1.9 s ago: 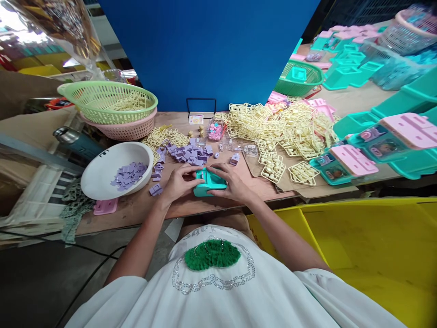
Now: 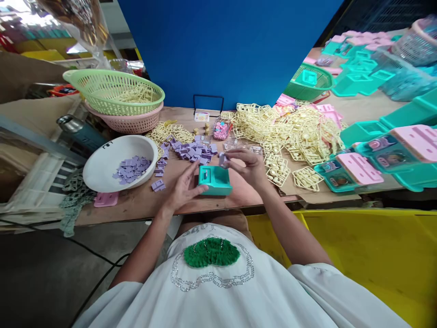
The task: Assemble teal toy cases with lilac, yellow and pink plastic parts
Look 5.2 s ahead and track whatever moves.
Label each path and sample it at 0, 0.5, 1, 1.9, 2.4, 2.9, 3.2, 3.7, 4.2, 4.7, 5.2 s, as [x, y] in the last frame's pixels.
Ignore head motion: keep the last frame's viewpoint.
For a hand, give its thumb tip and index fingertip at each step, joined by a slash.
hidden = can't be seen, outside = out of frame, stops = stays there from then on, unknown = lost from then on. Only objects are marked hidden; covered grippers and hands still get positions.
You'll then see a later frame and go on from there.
small lilac plastic part: [223, 159] hidden hidden [201, 174] [204, 175] [205, 174] [206, 174] [203, 176] [204, 178] hidden hidden
left hand: [207, 185]/[200, 161] [211, 190]/[203, 162] [211, 190]/[204, 163] [202, 177]/[205, 163] [209, 193]/[204, 164] [207, 194]/[205, 166] [204, 195]/[205, 166] [203, 195]/[205, 167] [204, 196]/[206, 169] stops
right hand: [224, 163]/[222, 158] [205, 176]/[201, 173] [200, 174]/[202, 178] [207, 178]/[199, 175] [209, 176]/[201, 172] [209, 177]/[202, 174] [210, 175]/[202, 173] [207, 176]/[199, 178] [205, 179]/[200, 184] [207, 176]/[203, 187] [208, 179]/[207, 187]

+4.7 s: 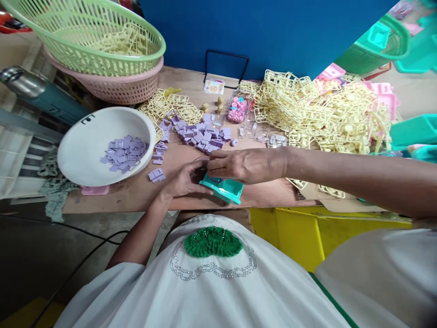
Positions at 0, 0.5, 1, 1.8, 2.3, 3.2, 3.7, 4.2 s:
small lilac plastic part: hidden hidden hidden [220, 176] [221, 191] [222, 202] [222, 199] [223, 196]
left hand: [211, 197]/[216, 162] [214, 197]/[218, 163] [214, 196]/[217, 162] [221, 196]/[214, 160] [225, 212]/[212, 168] [212, 189]/[212, 183] [226, 202]/[214, 187] [225, 202]/[214, 189]
right hand: [219, 175]/[211, 188] [219, 179]/[216, 185] [217, 182]/[207, 179] [222, 187]/[215, 173] [231, 193]/[237, 165] [222, 212]/[222, 197] [228, 210]/[223, 202] [228, 201]/[242, 173]

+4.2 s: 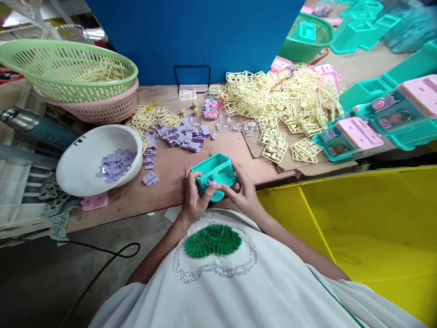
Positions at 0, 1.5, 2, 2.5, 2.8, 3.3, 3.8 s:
teal plastic toy case: [214, 175] [209, 172] [208, 165] [209, 160] [210, 158] [206, 156] [204, 156]
small lilac plastic part: [210, 181] [203, 179] [206, 181] [212, 176] [217, 172] [210, 166] [205, 164]
right hand: [215, 184]/[222, 158] [207, 181]/[201, 175] [216, 178]/[215, 178] [215, 180]/[214, 173] [216, 178]/[216, 171] [212, 171]/[210, 164] [209, 169]/[203, 163]

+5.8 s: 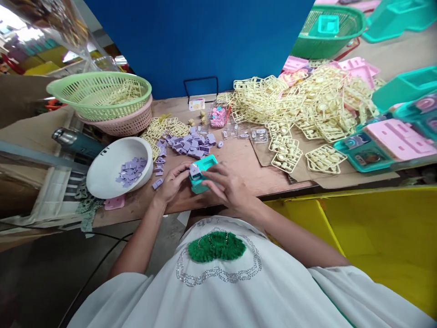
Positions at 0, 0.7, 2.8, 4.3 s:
left hand: [194, 172]/[197, 171] [191, 171]/[193, 165] [209, 192]/[193, 166] [195, 181]/[188, 166]
right hand: [205, 180]/[199, 169] [209, 181]/[213, 167] [222, 116]/[222, 114] [201, 164]/[204, 164]

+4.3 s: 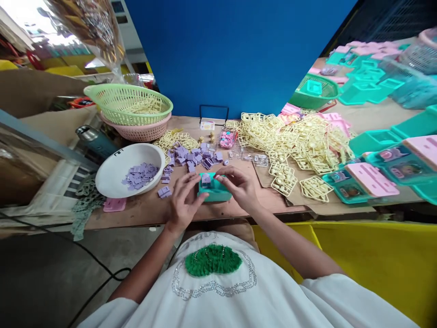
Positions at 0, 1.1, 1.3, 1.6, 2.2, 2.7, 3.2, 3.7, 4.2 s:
teal plastic toy case: [214, 187] [208, 193] [208, 193] [208, 193] [218, 189] [221, 192] [224, 192] [222, 193] [219, 199]
small lilac plastic part: [206, 180] hidden hidden hidden [215, 185] [221, 192] [222, 193] [223, 194] [222, 198]
tiny pink plastic knob: [215, 176] [207, 187] [205, 182] [205, 179] [223, 189] [227, 194] [229, 194] [229, 194] [227, 200]
left hand: [207, 190]/[203, 175] [207, 186]/[203, 182] [205, 182]/[204, 180] [204, 180]/[204, 177] [225, 203]/[209, 174] [226, 204]/[215, 181] [226, 203]/[219, 182] [229, 205]/[217, 182] [229, 206]/[217, 186]
right hand: [217, 175]/[217, 175] [207, 192]/[205, 189] [212, 187]/[198, 183] [209, 183]/[200, 185] [225, 188]/[228, 193] [231, 195]/[233, 200] [234, 195]/[236, 201] [233, 195]/[235, 204] [227, 199]/[228, 204]

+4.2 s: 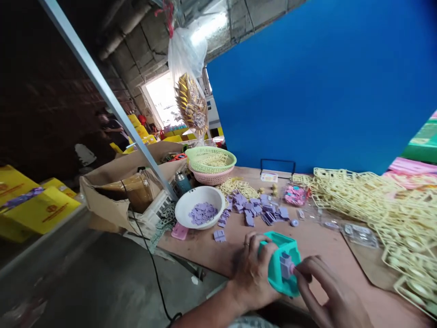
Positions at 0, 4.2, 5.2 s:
teal plastic toy case: [281, 263] [271, 245] [272, 245]
small lilac plastic part: [286, 265] [269, 262] [269, 262]
left hand: [297, 282]/[278, 245] [269, 265]/[254, 231] [273, 267]/[254, 228]

